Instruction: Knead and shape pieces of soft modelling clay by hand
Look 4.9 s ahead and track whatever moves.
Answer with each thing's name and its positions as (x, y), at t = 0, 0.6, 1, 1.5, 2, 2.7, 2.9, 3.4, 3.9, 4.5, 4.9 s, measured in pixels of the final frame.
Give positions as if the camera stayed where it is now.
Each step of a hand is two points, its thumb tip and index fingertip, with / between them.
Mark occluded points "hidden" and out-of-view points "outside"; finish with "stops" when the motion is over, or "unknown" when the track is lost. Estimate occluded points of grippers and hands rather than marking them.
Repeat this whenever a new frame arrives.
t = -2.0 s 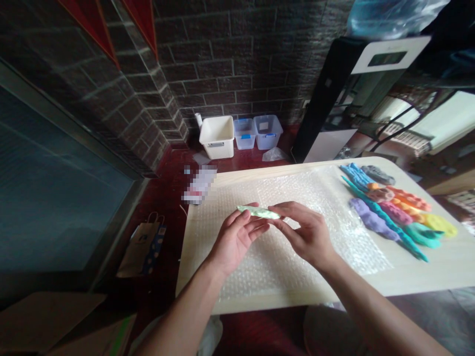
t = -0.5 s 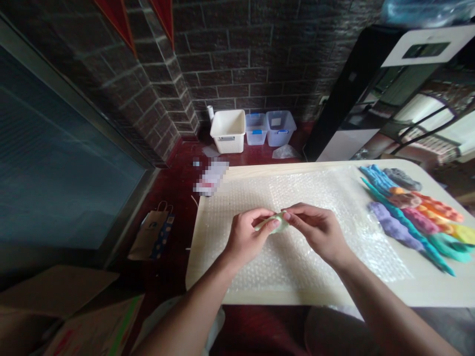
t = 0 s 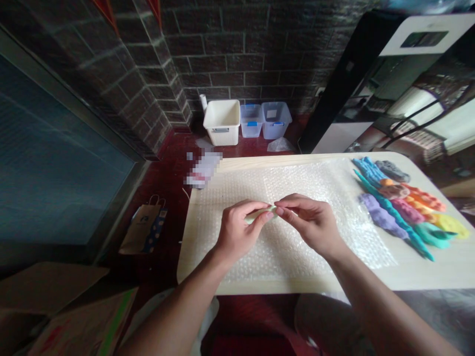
pale green clay piece: (261, 213) (263, 214) (269, 213) (274, 214) (275, 213) (274, 211) (273, 211) (272, 210) (266, 213) stops

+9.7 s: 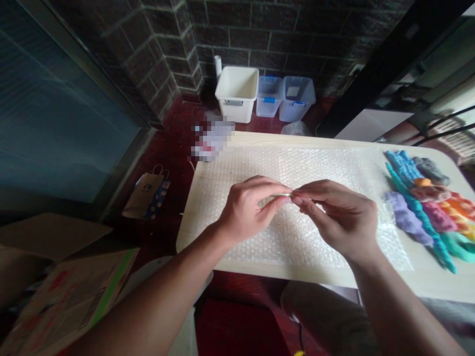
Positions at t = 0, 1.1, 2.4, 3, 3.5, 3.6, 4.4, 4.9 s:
pale green clay piece: (282, 196) (285, 192) (288, 197) (289, 195) (291, 199) (291, 197) (292, 195) (298, 199)
left hand: (289, 197)/(295, 193) (291, 197)/(291, 190) (294, 202)/(297, 196) (293, 198)/(291, 191) (296, 201)/(291, 194) (297, 202)/(291, 191) stops
right hand: (296, 203)/(292, 198) (299, 202)/(297, 195) (297, 201)/(295, 193) (299, 203)/(296, 195) (299, 208)/(294, 197) (298, 206)/(294, 194) (302, 208)/(291, 190) (301, 207)/(294, 188)

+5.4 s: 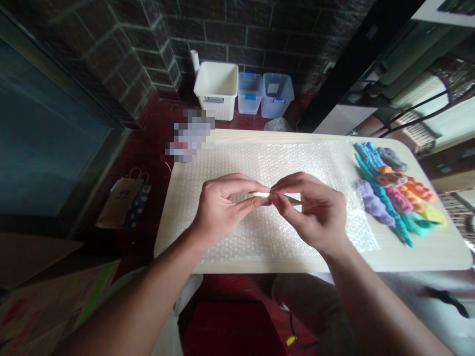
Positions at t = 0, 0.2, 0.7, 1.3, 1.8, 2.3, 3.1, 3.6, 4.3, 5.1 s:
pale green clay piece: (267, 196) (267, 197) (269, 195) (273, 195) (270, 197) (276, 200) (277, 202) (271, 203) (265, 210) (260, 212)
left hand: (271, 202)/(272, 192) (272, 204)/(273, 193) (274, 202)/(269, 191) (271, 195)/(267, 190) (269, 196)/(268, 187) (267, 190)/(263, 187) (269, 191)/(264, 186) (272, 194)/(266, 189) (276, 201)/(265, 191) (272, 201)/(265, 193)
right hand: (271, 201)/(271, 200) (273, 198)/(273, 198) (277, 198)/(276, 194) (272, 204)/(269, 193) (275, 205)/(262, 193) (274, 204)/(261, 190) (275, 205)/(261, 190) (273, 206)/(262, 186) (273, 198)/(269, 195) (271, 196)/(272, 193)

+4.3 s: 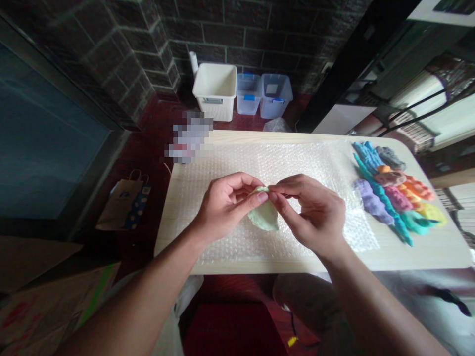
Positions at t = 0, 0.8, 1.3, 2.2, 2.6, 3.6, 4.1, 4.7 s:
pale green clay piece: (263, 211) (260, 213) (259, 208) (257, 208) (257, 207) (257, 207) (258, 207) (253, 197)

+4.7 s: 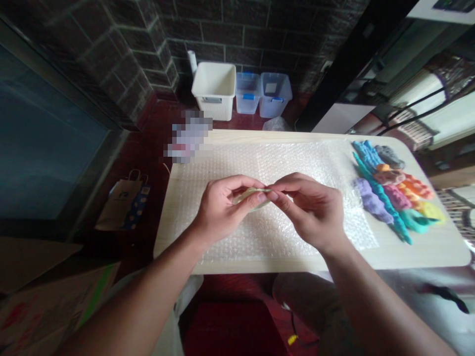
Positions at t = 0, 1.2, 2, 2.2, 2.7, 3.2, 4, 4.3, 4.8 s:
pale green clay piece: (252, 197) (260, 192) (258, 191) (262, 191) (253, 182) (256, 176) stops
left hand: (268, 199)/(265, 191) (266, 194)/(267, 188) (267, 195)/(270, 187) (267, 197)/(267, 189) (261, 192)/(254, 158) (263, 186)/(254, 172) (270, 195)/(253, 176) (270, 196)/(254, 177) (272, 197)/(256, 177)
right hand: (269, 197)/(267, 194) (271, 198)/(270, 192) (273, 199)/(270, 191) (272, 198)/(269, 192) (273, 201)/(272, 185) (275, 192)/(276, 166) (266, 200)/(267, 181) (268, 199)/(268, 182) (266, 199)/(270, 185)

